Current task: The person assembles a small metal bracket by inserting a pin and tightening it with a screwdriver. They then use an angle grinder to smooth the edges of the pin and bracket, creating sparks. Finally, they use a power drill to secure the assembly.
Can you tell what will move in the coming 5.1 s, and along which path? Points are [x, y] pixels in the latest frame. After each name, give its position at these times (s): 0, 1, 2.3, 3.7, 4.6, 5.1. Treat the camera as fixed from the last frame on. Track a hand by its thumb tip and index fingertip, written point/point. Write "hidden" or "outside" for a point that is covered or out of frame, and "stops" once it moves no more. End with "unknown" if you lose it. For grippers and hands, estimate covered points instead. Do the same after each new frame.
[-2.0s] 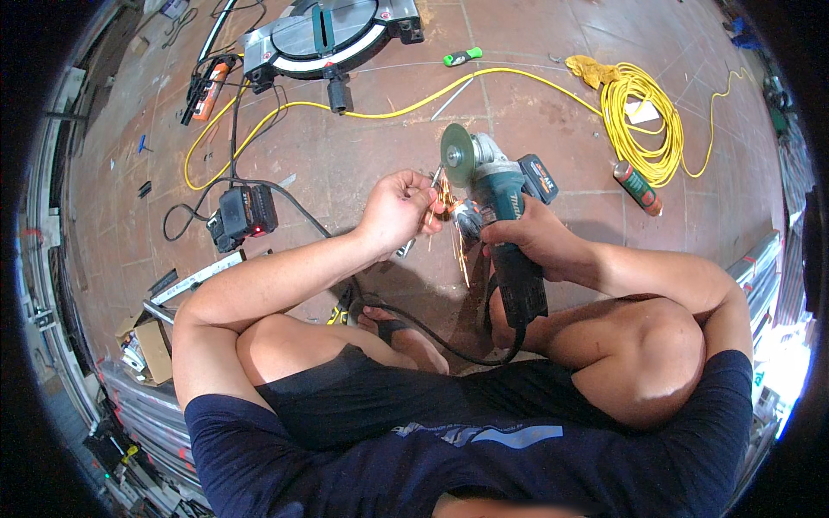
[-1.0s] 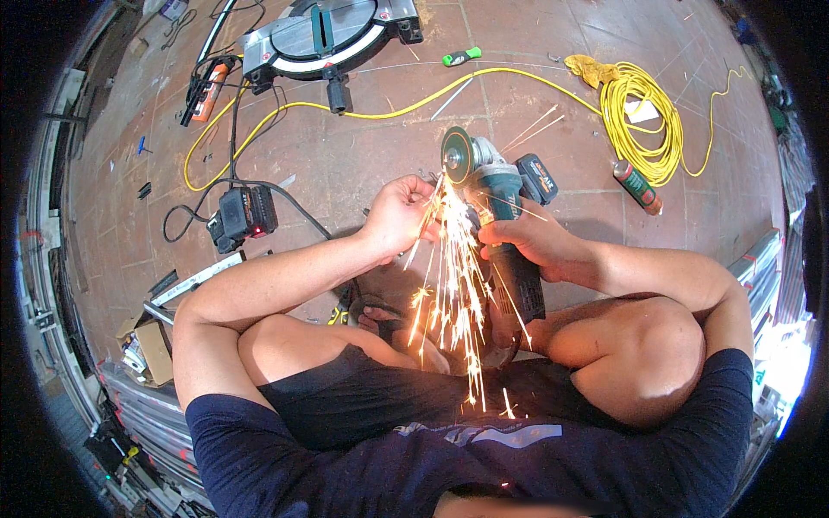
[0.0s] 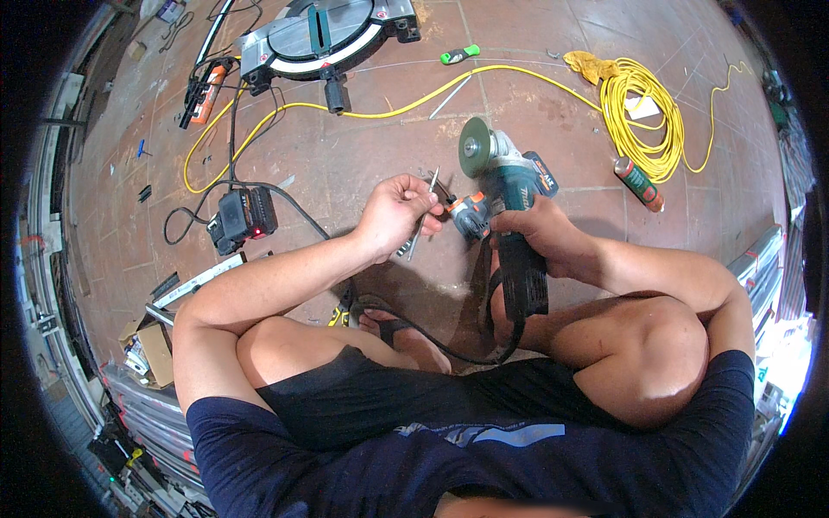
teal angle grinder: [513, 208] [498, 217] [506, 211] [498, 214] stops
right hand: [491, 222]/[493, 215] [475, 238]/[475, 232] [483, 226]/[486, 221] [474, 231]/[472, 223] [479, 227]/[482, 230] [472, 230]/[470, 228]

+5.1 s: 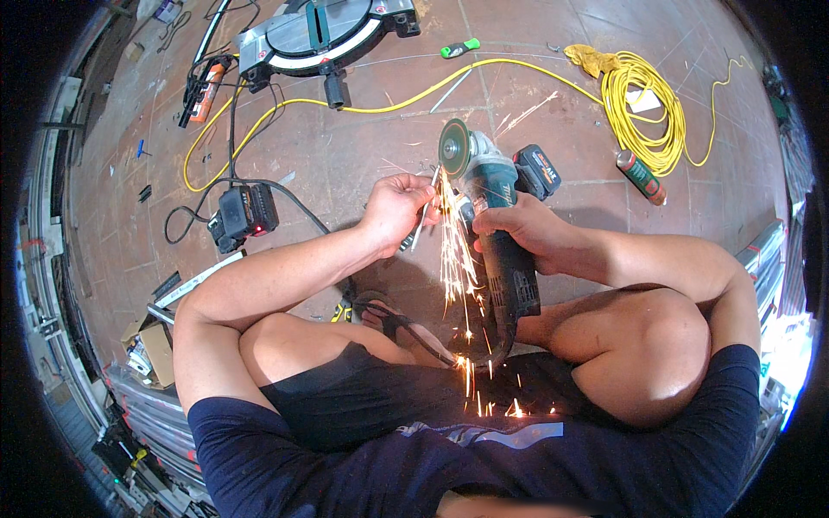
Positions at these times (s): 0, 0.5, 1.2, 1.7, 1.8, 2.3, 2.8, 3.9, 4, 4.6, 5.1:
teal angle grinder: [499, 207] [500, 209] [509, 199] [502, 209] [501, 210] [500, 207] [502, 208] [525, 171] [525, 171] [506, 166] [507, 172]
thin metal pin: [429, 193] [427, 195] [424, 198] [427, 190] [429, 191] hidden hidden [412, 168] [413, 168] [417, 181] [419, 185]
left hand: [432, 185]/[436, 188] [432, 191]/[433, 192] [429, 197]/[427, 198] [429, 183]/[434, 192] [431, 185]/[436, 195] [434, 190]/[438, 199] [434, 191]/[439, 198] [409, 175]/[410, 186] [410, 175]/[412, 187] [415, 184]/[415, 191] [418, 191]/[417, 205]
right hand: [475, 224]/[473, 221] [475, 222]/[469, 218] [486, 208]/[486, 210] [478, 222]/[479, 222] [478, 225]/[478, 220] [477, 220]/[469, 221] [479, 222]/[472, 226] [512, 203]/[532, 153] [514, 203]/[534, 152] [508, 199]/[524, 149] [504, 206]/[524, 159]

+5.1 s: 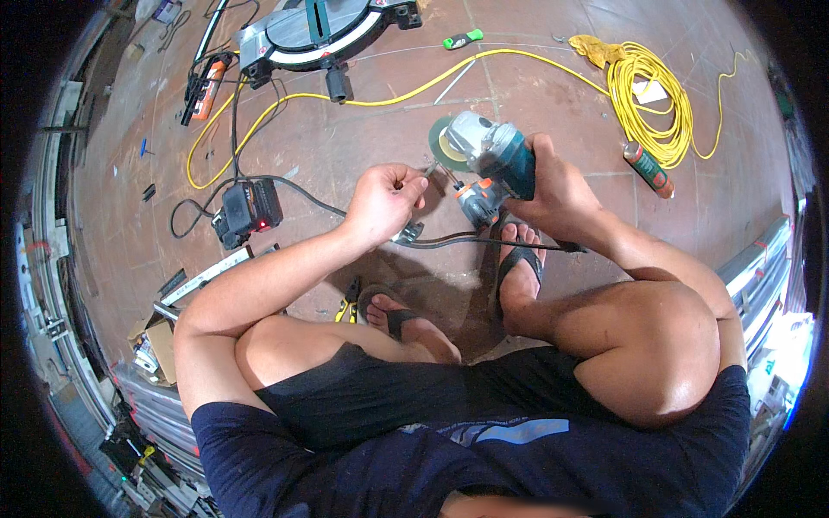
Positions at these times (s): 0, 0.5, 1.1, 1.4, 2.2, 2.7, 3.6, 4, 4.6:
teal angle grinder: [513, 163] [523, 163] [516, 166] [510, 168] [534, 145] [517, 138] [507, 144] [390, 173] [301, 151]
thin metal pin: [424, 177] [420, 175] [423, 181] [422, 182] [355, 151] [345, 154] stops
left hand: [422, 183]/[422, 197] [415, 178]/[424, 188] [421, 183]/[423, 191] [421, 182]/[424, 192] [360, 153]/[355, 145] [502, 236]/[485, 197] [531, 205]/[527, 193] [413, 210]/[404, 196] [327, 172]/[302, 176]
right hand: [510, 198]/[530, 151] [516, 196]/[539, 151] [516, 201]/[531, 152] [513, 201]/[526, 150] [514, 152]/[519, 133] [489, 116]/[489, 120] [490, 129]/[470, 128] [541, 275]/[525, 247] [471, 238]/[466, 224]

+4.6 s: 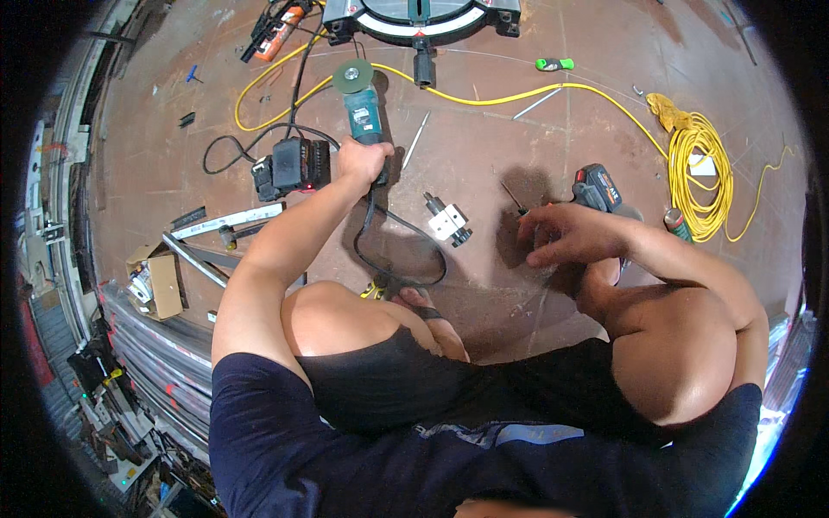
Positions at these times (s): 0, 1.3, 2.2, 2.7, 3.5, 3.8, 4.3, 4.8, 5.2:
thin metal pin: [414, 142] [414, 142] [414, 142] [414, 142] [414, 142] [424, 123] [431, 125] [414, 129] [436, 196]
claw hammer: hidden hidden outside [646, 51] [583, 125] [575, 140] [662, 240] [597, 307] [582, 276]
left hand: [388, 152]/[360, 147] [606, 49]/[599, 20] [603, 55]/[586, 22] [607, 37]/[591, 11] [409, 135]/[401, 130] [415, 140]/[407, 137] [416, 135]/[412, 132] [411, 138]/[406, 136] [430, 234]/[449, 192]
right hand: [529, 266]/[523, 248] [619, 58]/[622, 46] outside [635, 65]/[631, 64] [581, 146]/[578, 135] [582, 163]/[580, 147] [650, 269]/[653, 250] [588, 319]/[586, 306] [577, 286]/[573, 271]

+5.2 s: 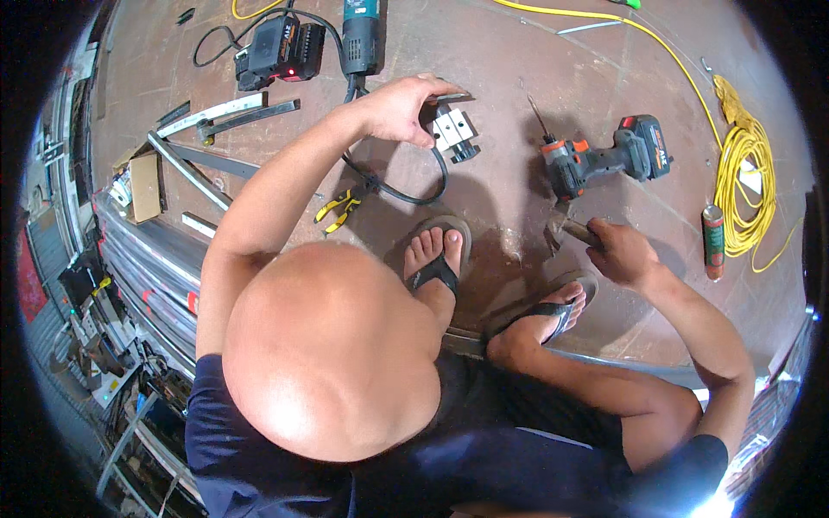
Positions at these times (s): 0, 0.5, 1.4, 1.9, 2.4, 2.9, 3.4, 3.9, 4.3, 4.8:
thin metal pin: [443, 97] [427, 113] [402, 140] [419, 135] [413, 154] [421, 157] [427, 155] [422, 157] [424, 159] [403, 140]
claw hammer: [602, 241] [606, 274] [597, 240] [605, 243] stops
silver metal bracket block with black knob: [451, 129] [456, 155] [457, 162] stops
left hand: [428, 141]/[462, 96] [455, 178]/[435, 140] [396, 155]/[392, 131] [407, 154]/[409, 138] [406, 160]/[406, 149] [416, 162]/[416, 155] [421, 165]/[422, 155] [419, 162]/[417, 153] [419, 167]/[418, 157] [387, 154]/[387, 140]
right hand: [593, 251]/[592, 233] [595, 271]/[597, 255] [595, 244]/[591, 225] [597, 242]/[588, 229] [596, 240]/[591, 229] [595, 237]/[590, 225] [594, 236]/[590, 227] [596, 240]/[592, 227] [593, 237]/[590, 226] [583, 235]/[584, 221]

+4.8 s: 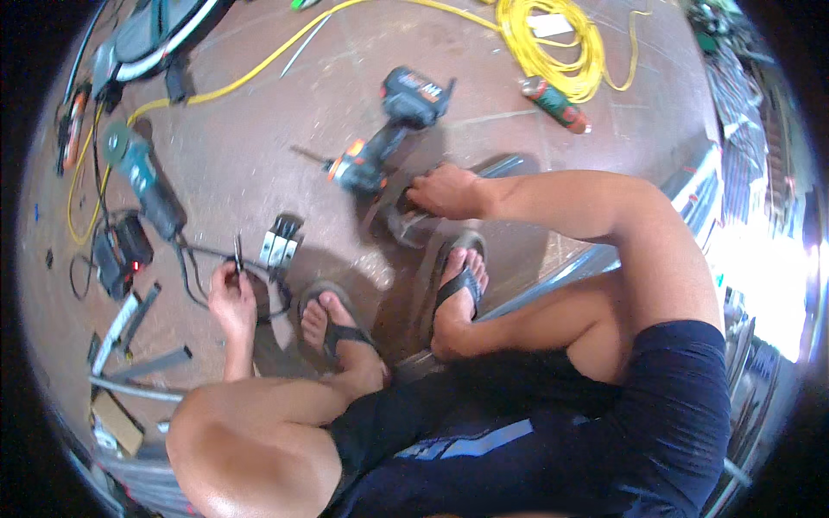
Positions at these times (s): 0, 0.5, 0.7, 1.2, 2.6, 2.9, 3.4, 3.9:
teal angle grinder: [145, 181] [145, 181] [145, 171] [205, 266] [356, 200] [346, 207] [352, 206] [348, 217]
left hand: [240, 276]/[232, 266] [166, 227]/[144, 231] [177, 180]/[161, 198] [245, 279]/[239, 263] [410, 302]/[353, 259] [392, 310]/[341, 255] [308, 247]/[261, 231] [306, 245]/[280, 235]
right hand: [431, 206]/[423, 195] [481, 127]/[481, 110] [479, 113]/[476, 96] [267, 191]/[271, 179] [325, 186]/[331, 186] [319, 214]/[327, 206] [351, 227]/[344, 201] [353, 245]/[350, 208]

